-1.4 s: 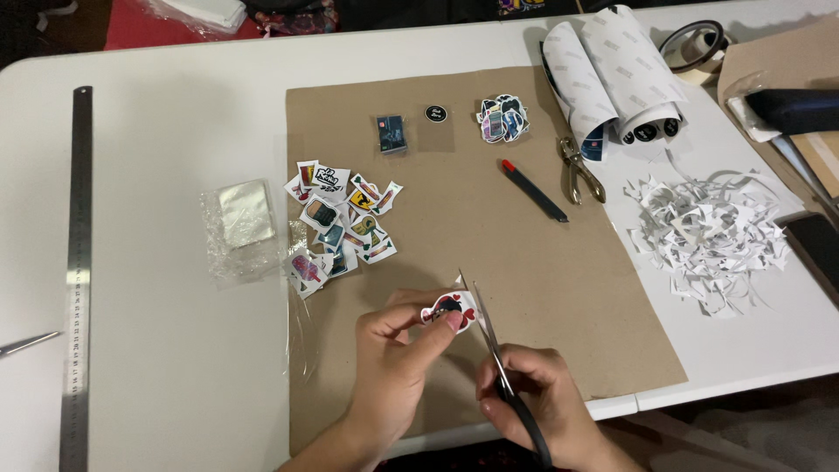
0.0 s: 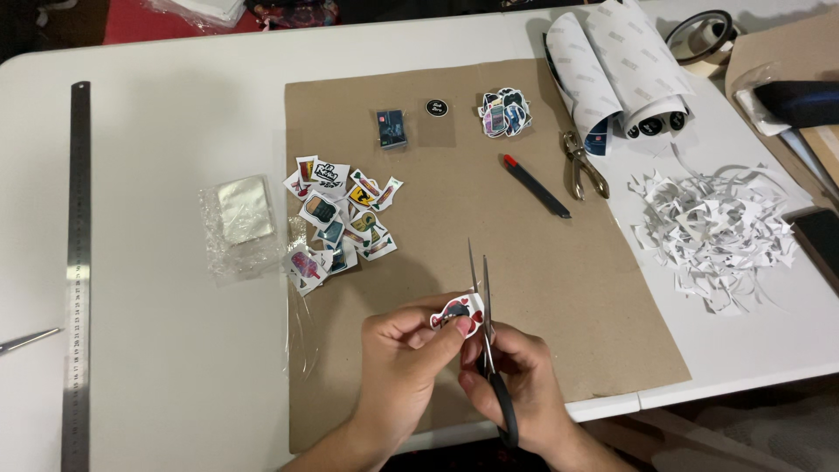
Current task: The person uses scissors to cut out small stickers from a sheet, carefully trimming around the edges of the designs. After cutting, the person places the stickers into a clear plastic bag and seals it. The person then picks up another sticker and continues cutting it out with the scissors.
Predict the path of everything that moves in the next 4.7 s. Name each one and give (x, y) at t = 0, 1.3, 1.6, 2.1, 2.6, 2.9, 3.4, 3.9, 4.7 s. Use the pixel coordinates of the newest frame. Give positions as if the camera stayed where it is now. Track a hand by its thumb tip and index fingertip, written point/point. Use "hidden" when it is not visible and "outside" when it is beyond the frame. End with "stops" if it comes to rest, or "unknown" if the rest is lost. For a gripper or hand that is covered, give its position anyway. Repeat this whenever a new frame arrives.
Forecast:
large black-handled scissors: (488, 346) (499, 358) (504, 361) (499, 357) (499, 351) (497, 353) (498, 352) (499, 355) (505, 357)
black sticker with red hearts: (459, 315) (464, 323) (470, 325) (470, 326) (470, 323) (468, 328) (470, 331) (470, 334) (467, 327)
left hand: (472, 323)/(473, 331) (475, 336)/(468, 339) (478, 338)/(472, 341) (473, 332)/(474, 337) (475, 331)/(476, 334) (473, 337)/(474, 345) (475, 339)/(473, 347) (473, 342)/(475, 343) (470, 334)/(472, 334)
right hand: (460, 373)/(472, 368) (480, 388)/(485, 386) (485, 391)/(490, 392) (482, 392)/(487, 386) (478, 381)/(484, 381) (479, 381)/(483, 379) (478, 381)/(481, 377) (483, 386)/(489, 384) (486, 386)/(495, 389)

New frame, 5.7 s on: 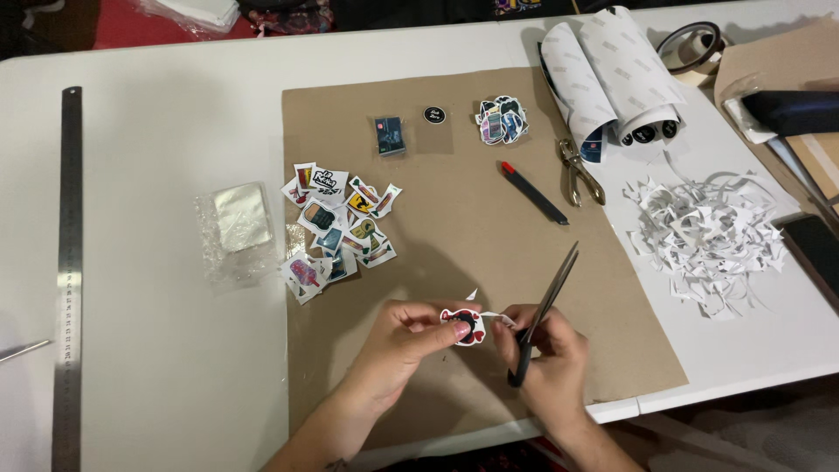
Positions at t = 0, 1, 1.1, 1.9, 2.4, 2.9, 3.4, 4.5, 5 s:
large black-handled scissors: (539, 315) (660, 225) (746, 205) (568, 256) (550, 245) stops
black sticker with red hearts: (463, 326) (427, 312) (430, 315) (476, 163) (484, 161) stops
white paper trimming: (499, 319) (594, 226) hidden hidden hidden hidden hidden hidden hidden
large clear pack of plastic bags: hidden (81, 176) (81, 176) (81, 176) (81, 176) (52, 185) (47, 214) outside outside
left hand: (466, 328)/(466, 335) (429, 317)/(432, 315) (430, 319)/(432, 310) (472, 162)/(473, 159) (352, 125)/(351, 97) (191, 176)/(175, 178) (141, 263)/(121, 270) outside outside
right hand: (497, 328)/(516, 333) (620, 241)/(630, 236) (709, 207)/(715, 206) (562, 285)/(566, 260) (557, 275)/(559, 248) (513, 263)/(521, 232) (385, 271)/(373, 233) (107, 247)/(119, 193) (121, 174)/(78, 227)

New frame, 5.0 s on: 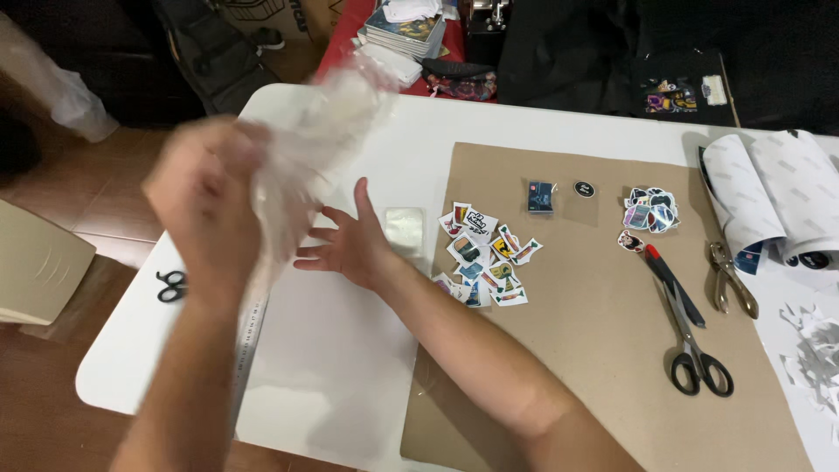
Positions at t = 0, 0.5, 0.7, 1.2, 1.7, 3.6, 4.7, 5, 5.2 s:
large clear pack of plastic bags: (312, 164) (417, 385) (420, 384) (418, 400) (419, 395) (448, 370) stops
left hand: (249, 153)/(263, 158) outside outside (559, 470)/(558, 457) (548, 461)/(550, 446) (416, 408)/(394, 326) (417, 409)/(390, 333) stops
right hand: (364, 178)/(309, 207) (484, 282)/(460, 300) (520, 319)/(513, 336) (534, 419)/(512, 409) (438, 391)/(471, 397) (483, 361)/(477, 351) (528, 342)/(492, 338) (530, 334)/(497, 318) (552, 365)/(537, 361)

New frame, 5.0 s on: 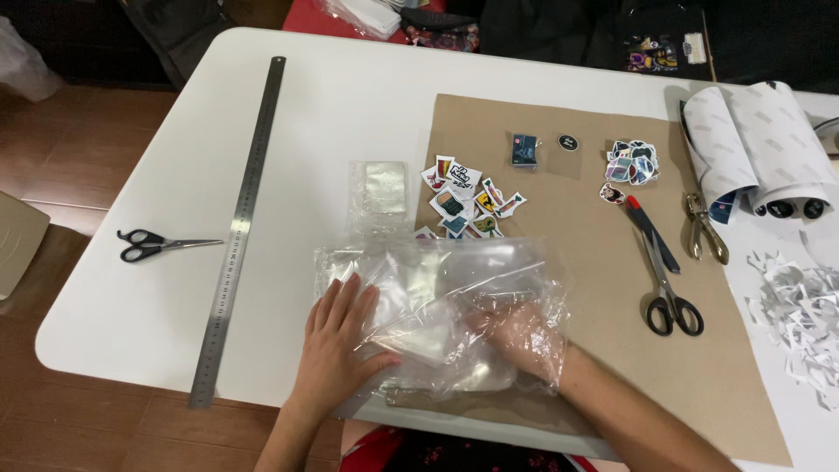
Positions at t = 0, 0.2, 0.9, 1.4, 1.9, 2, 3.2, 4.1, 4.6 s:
single clear plastic bag: hidden hidden hidden hidden hidden hidden hidden (478, 312) (572, 304)
left hand: (400, 360)/(372, 289) (399, 360)/(372, 290) (398, 364)/(367, 290) (395, 354)/(363, 283) (394, 353)/(361, 285) (397, 356)/(354, 281) (398, 351)/(363, 288) (475, 351)/(479, 338) (461, 335)/(453, 329)
right hand: (509, 287)/(477, 273) (531, 315)/(517, 311) (467, 339)/(450, 330) (476, 336)/(454, 301) (478, 311)/(464, 284) (474, 313)/(461, 285) (454, 324)/(450, 317) (485, 330)/(485, 325) (651, 306)/(642, 298)

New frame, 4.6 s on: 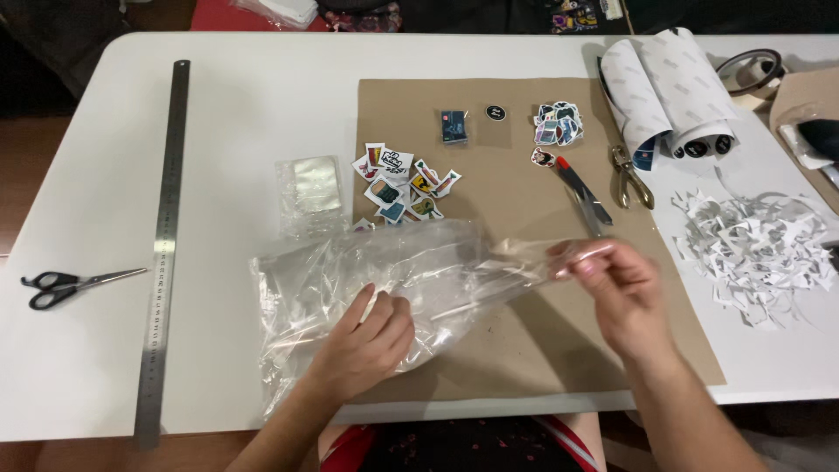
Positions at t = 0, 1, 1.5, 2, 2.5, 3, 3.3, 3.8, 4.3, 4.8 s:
large clear pack of plastic bags: (367, 302) (360, 303) (229, 178) outside (179, 119) (168, 120) stops
single clear plastic bag: (505, 275) (545, 278) (535, 275) (530, 264) (494, 202) (462, 211) (444, 255) (453, 283) (462, 314) (463, 319)
left hand: (405, 325)/(398, 320) (421, 307)/(432, 312) (26, 0)/(49, 1) outside (62, 109)/(93, 91) (423, 213)/(420, 196) (372, 257)/(364, 251) (385, 313)/(379, 310) (491, 251)/(505, 202) (463, 253)/(466, 243)
right hand: (577, 264)/(567, 258) (566, 222)/(569, 185) (565, 221)/(553, 195) (566, 215)/(556, 195) (548, 185)/(530, 179) (545, 217)/(526, 99) (530, 253)/(529, 240) (535, 236)/(528, 234) (489, 245)/(497, 235) (539, 136)/(598, 116)

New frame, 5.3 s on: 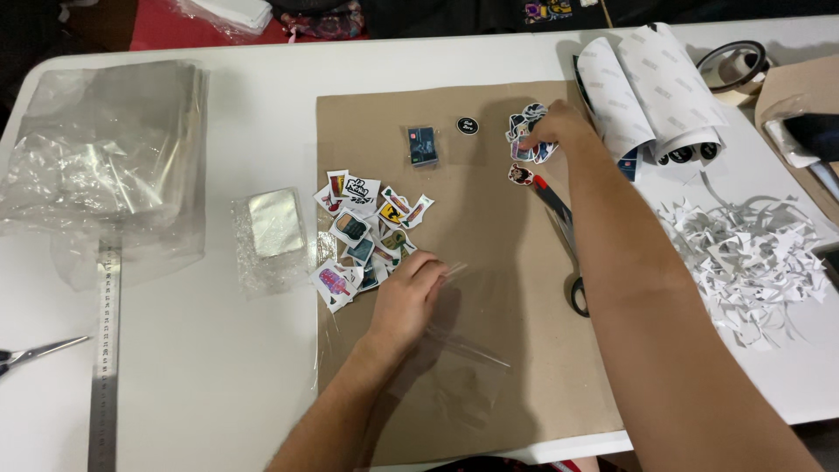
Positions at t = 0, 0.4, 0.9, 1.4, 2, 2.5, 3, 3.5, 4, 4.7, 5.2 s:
single clear plastic bag: (446, 361) (443, 367) (443, 367) (450, 347) (461, 365) (465, 387) (489, 370) (458, 355) (499, 353) (516, 348) (450, 294)
stack of blue and purple cut-out stickers: (530, 135) (529, 142) (526, 171) (502, 172) (548, 325) (567, 452) (509, 428) (479, 397) (602, 416) (560, 359) (475, 299)
left hand: (442, 274)/(446, 269) (433, 272)/(448, 257) (432, 268)/(433, 269) (440, 267)/(426, 265) (464, 289)/(476, 304) (474, 363)/(496, 349) (465, 361)/(482, 348) (432, 322)/(436, 320) (454, 339)/(482, 300) (500, 338)/(523, 291) (537, 391)/(581, 344)
right hand: (520, 154)/(547, 125) (520, 152)/(527, 124) (521, 185)/(533, 156) (498, 178)/(499, 152) (515, 311)/(527, 272) (555, 435)/(546, 379) (544, 423)/(481, 365) (502, 389)/(472, 363) (558, 402)/(568, 367) (528, 335)/(525, 315) (483, 329)/(480, 323)

